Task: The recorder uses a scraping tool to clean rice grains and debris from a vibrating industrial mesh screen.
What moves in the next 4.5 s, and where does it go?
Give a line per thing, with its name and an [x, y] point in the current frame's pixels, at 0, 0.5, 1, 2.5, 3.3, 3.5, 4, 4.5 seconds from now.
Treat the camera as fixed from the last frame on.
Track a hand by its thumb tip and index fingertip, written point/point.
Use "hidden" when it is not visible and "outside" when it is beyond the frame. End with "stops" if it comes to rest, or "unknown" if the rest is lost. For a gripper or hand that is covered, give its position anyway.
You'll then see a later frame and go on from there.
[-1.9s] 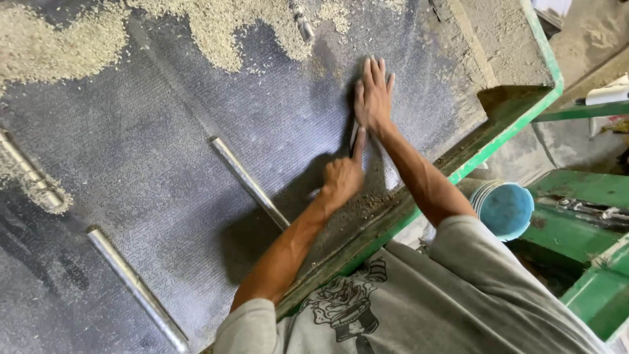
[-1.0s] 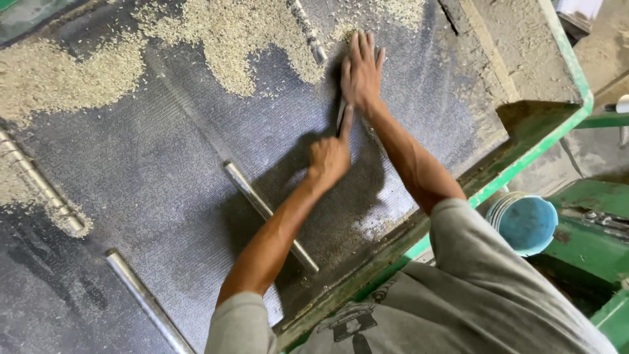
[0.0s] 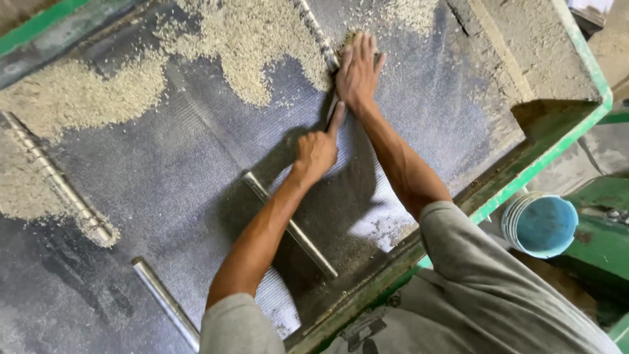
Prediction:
wooden-handled wire brush: [338, 102] [347, 157] [373, 124] [397, 194] [381, 189] [400, 183] [423, 176] [382, 187]
left hand: [328, 145]/[334, 104] [339, 201]/[345, 161] [369, 165]/[367, 138] [379, 219]/[376, 189] [361, 207]/[371, 183] [380, 206]/[382, 194] [390, 206]/[384, 202] [365, 203]/[381, 186]
right hand: [347, 52]/[361, 35] [353, 108]/[366, 87] [504, 129]/[511, 97] [386, 217]/[409, 185] [385, 195]/[401, 167] [396, 194]/[421, 165] [411, 188]/[439, 162] [388, 161]/[399, 137]

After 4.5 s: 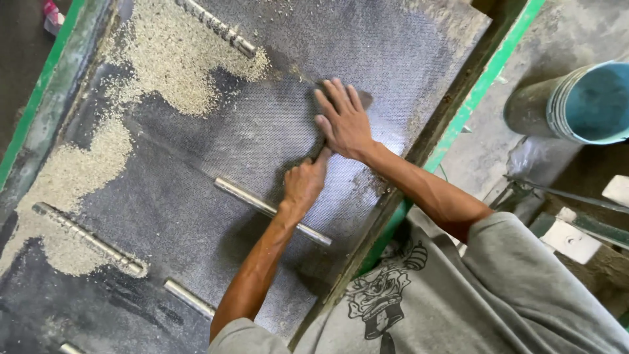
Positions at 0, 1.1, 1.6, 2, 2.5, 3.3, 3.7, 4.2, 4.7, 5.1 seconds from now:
wooden-handled wire brush: [329, 141] [288, 104] [308, 132] [321, 140] [292, 114] [311, 141] [312, 72] [306, 94] [294, 127] [330, 127]
left hand: [324, 163]/[331, 140] [280, 131]/[284, 101] [310, 156]/[310, 132] [324, 167]/[324, 140] [295, 136]/[290, 107] [309, 165]/[308, 132] [313, 96]/[313, 67] [305, 117]/[307, 89] [298, 156]/[293, 127] [324, 155]/[329, 125]
right hand: [318, 114]/[321, 86] [263, 84]/[284, 94] [289, 112]/[308, 122] [305, 117]/[320, 129] [265, 83]/[283, 96] [290, 107]/[305, 117] [296, 36]/[311, 53] [291, 60]/[304, 76] [267, 105]/[280, 114] [315, 92]/[324, 102]

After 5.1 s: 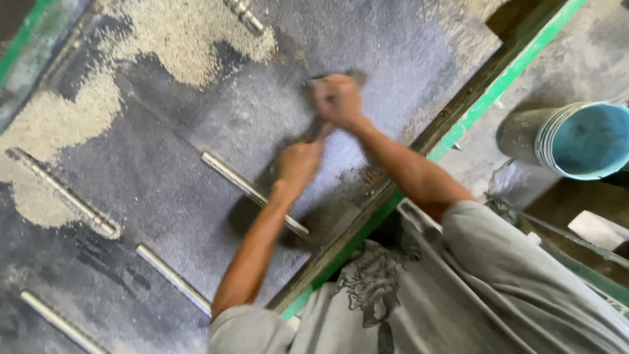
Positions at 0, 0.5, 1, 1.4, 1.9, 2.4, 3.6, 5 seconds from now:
wooden-handled wire brush: [325, 122] [375, 110] [358, 149] [317, 93] [315, 87] [307, 84] [276, 85] [262, 72]
left hand: [315, 147]/[325, 119] [368, 142]/[377, 107] [370, 174]/[361, 151] [328, 124]/[317, 95] [321, 120]/[317, 89] [320, 118]/[304, 87] [277, 121]/[273, 88] [268, 112]/[270, 80]
right hand: [317, 84]/[324, 96] [360, 75]/[371, 92] [330, 136]/[354, 137] [281, 77]/[305, 83] [279, 64]/[302, 73] [274, 68]/[299, 75] [244, 61]/[261, 73] [232, 40]/[248, 50]

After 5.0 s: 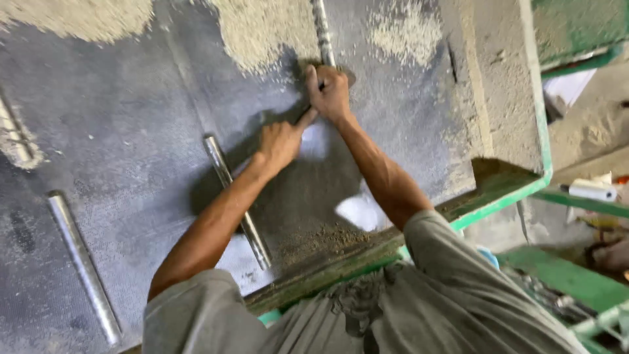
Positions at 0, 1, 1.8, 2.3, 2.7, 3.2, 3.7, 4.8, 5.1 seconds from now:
wooden-handled wire brush: [313, 106] [337, 153] [338, 154] [366, 56] [353, 100] [371, 75] [350, 81] [347, 78] [336, 166]
left hand: [293, 139]/[312, 114] [325, 177]/[337, 148] [331, 179]/[337, 150] [348, 89]/[368, 45] [333, 132]/[350, 99] [351, 112]/[361, 82] [338, 124]/[341, 88] [328, 113]/[345, 83] [328, 186]/[341, 162]
right hand: [310, 67]/[316, 83] [332, 120]/[334, 136] [331, 119]/[339, 134] outside/[374, 24] [449, 33]/[419, 49] [465, 24]/[433, 46] [455, 32]/[423, 53] [344, 40]/[340, 58] [325, 136]/[335, 152]

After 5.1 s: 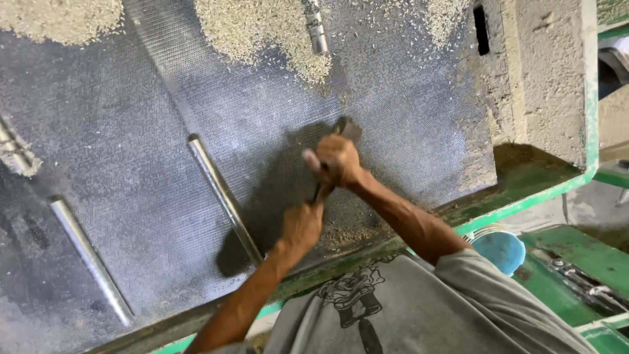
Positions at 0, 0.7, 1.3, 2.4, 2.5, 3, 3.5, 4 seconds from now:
wooden-handled wire brush: [326, 177] [338, 197] [341, 143] [344, 163] [353, 141] [338, 210] [345, 212] [367, 126]
left hand: [320, 196]/[331, 174] [326, 212]/[342, 184] [326, 170]/[339, 144] [330, 184]/[340, 159] [344, 165]/[346, 142] [317, 221]/[329, 202] [322, 230]/[345, 207] [345, 154]/[370, 128]
right hand: [313, 146]/[327, 159] [325, 168]/[339, 182] [329, 109]/[332, 123] [334, 130]/[341, 145] [343, 106]/[351, 125] [327, 185]/[339, 196] [336, 185]/[341, 194] [364, 80]/[376, 97]

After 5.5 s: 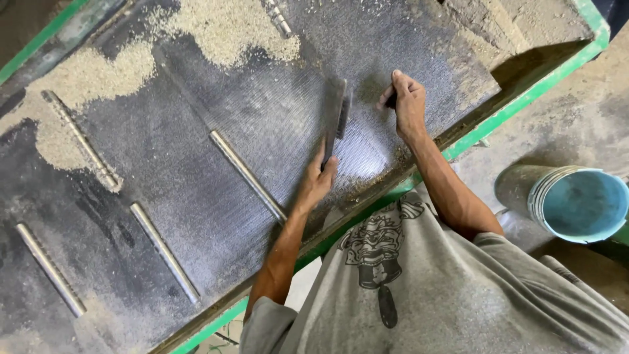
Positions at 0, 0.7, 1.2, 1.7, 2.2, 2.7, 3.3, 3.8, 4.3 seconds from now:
wooden-handled wire brush: [334, 128] [318, 114] [295, 176] [292, 132] [303, 164] [283, 104] [275, 99] [289, 94] [284, 115]
left hand: [334, 156]/[325, 131] [316, 147]/[303, 127] [307, 201]/[288, 176] [305, 159]/[290, 133] [317, 196]/[301, 168] [295, 132]/[281, 110] [285, 131]/[273, 103] [296, 125]/[287, 97] [282, 144]/[283, 117]
right hand: [399, 71]/[389, 92] [392, 71]/[386, 93] [273, 170]/[282, 165] [266, 121]/[284, 123] [275, 167]/[294, 160] [254, 94]/[275, 97] [247, 83]/[269, 91] [259, 73]/[278, 82] [266, 92]/[283, 106]

